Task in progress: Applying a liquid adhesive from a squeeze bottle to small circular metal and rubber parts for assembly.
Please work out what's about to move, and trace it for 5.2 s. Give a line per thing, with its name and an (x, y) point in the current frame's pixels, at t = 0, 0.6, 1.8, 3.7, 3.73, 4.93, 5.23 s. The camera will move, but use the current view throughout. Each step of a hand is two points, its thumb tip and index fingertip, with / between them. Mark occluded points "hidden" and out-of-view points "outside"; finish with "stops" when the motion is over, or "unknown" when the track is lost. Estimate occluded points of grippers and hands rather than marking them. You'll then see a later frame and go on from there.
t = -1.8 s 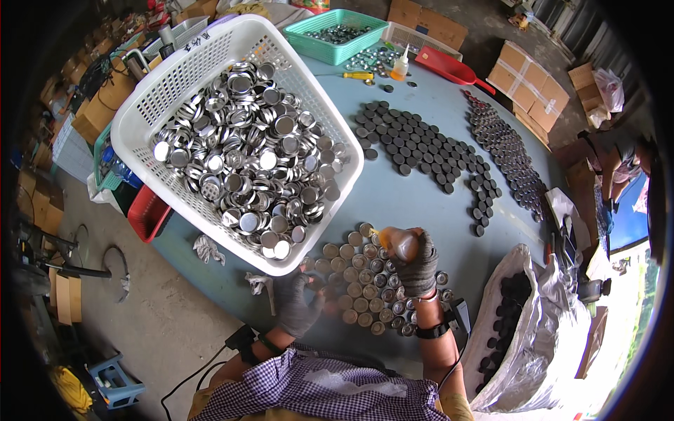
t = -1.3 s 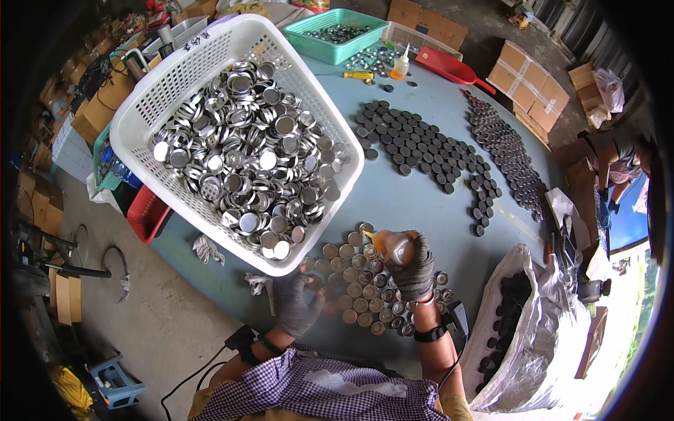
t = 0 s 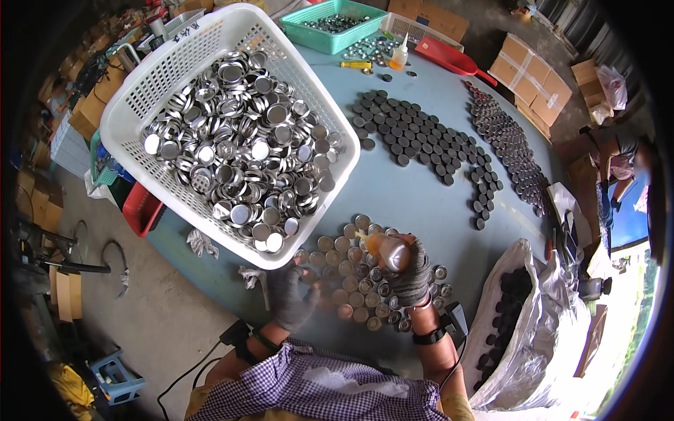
squeeze bottle of amber glue: (388, 252) (378, 251) (382, 252) (375, 271) stops
right hand: (376, 262)/(394, 238) (365, 261)/(385, 236) (369, 264)/(389, 240) (364, 279)/(382, 254) (364, 279)/(381, 254) (369, 272)/(383, 252) (360, 281)/(378, 253)

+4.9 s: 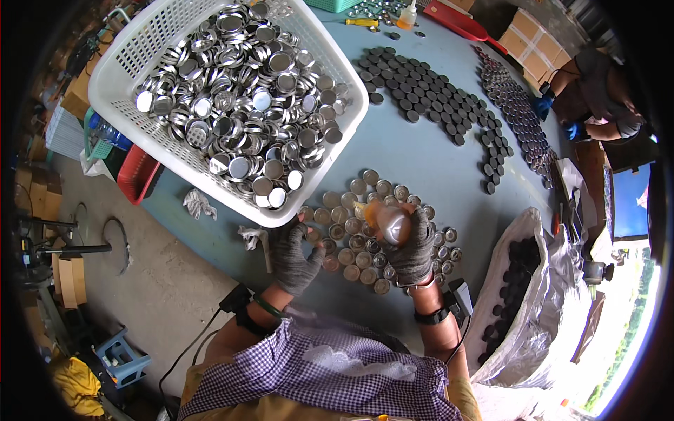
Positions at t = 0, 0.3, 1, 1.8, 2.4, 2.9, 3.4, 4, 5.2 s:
squeeze bottle of amber glue: (388, 222) (382, 224) (399, 219) (318, 292) (216, 210) stops
left hand: (319, 245)/(309, 230) (319, 245)/(310, 230) (317, 246)/(308, 231) (339, 296)/(324, 260) (223, 177)/(205, 171) (239, 207)/(223, 194) (343, 270)/(333, 242) (378, 276)/(384, 261) (448, 259)/(458, 251)
right hand: (378, 230)/(394, 208) (369, 240)/(388, 210) (395, 224)/(417, 206) (361, 277)/(329, 267) (328, 286)/(316, 283) (328, 293)/(316, 289) (363, 301)/(349, 287) (442, 335)/(442, 322) (461, 330)/(478, 329)

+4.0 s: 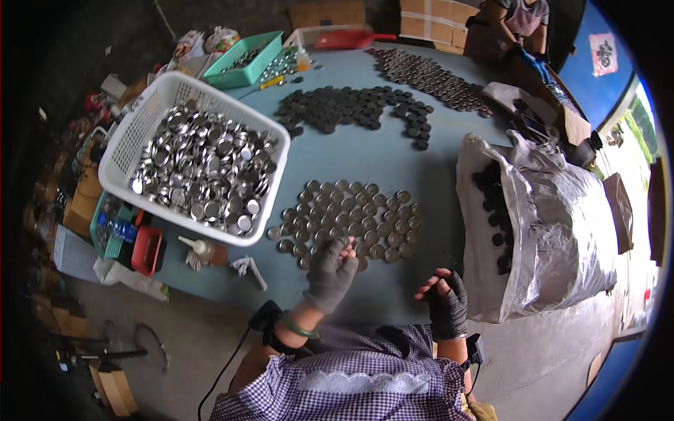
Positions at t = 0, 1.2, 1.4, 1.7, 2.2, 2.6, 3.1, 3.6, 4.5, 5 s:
bunch of black rubber discs: hidden hidden hidden hidden hidden (467, 246) (460, 273) (434, 287) (430, 300) (417, 305)
left hand: (349, 255)/(347, 240) (406, 214)/(412, 203) (454, 218)/(459, 203) (465, 192)/(468, 171) (473, 206)/(471, 193) (483, 233)/(480, 225) (484, 244)/(485, 240) (464, 253)/(467, 248) (451, 269)/(456, 262) (430, 278)/(437, 266)
right hand: (440, 282)/(436, 272) (465, 272)/(481, 263) (469, 281)/(492, 276) (469, 276)/(485, 272) (477, 264)/(491, 259) (483, 260)/(496, 252) (480, 256)/(493, 244) (459, 266)/(474, 257) (419, 306)/(459, 275) (407, 308)/(441, 277)

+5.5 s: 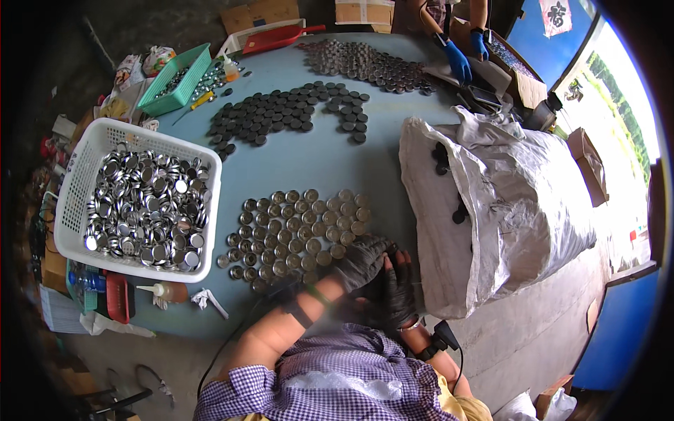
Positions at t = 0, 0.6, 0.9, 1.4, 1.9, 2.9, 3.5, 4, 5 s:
bunch of black rubber discs: (370, 294) (362, 310) (343, 308) (336, 309) (325, 309) (310, 311) stops
left hand: (382, 257)/(387, 246) (364, 296)/(365, 278) (342, 314)/(334, 287) (336, 310)/(331, 284) (306, 308)/(304, 296) (324, 307)/(313, 287) (328, 294)/(318, 279) (324, 297)/(314, 287) (323, 279)/(316, 273)
right hand: (361, 296)/(387, 256) (369, 301)/(370, 276) (351, 306)/(344, 287) (338, 298)/(332, 279) (354, 290)/(347, 273) (374, 295)/(373, 281) (355, 266)/(354, 253) (340, 263)/(339, 251) (325, 277)/(318, 266)

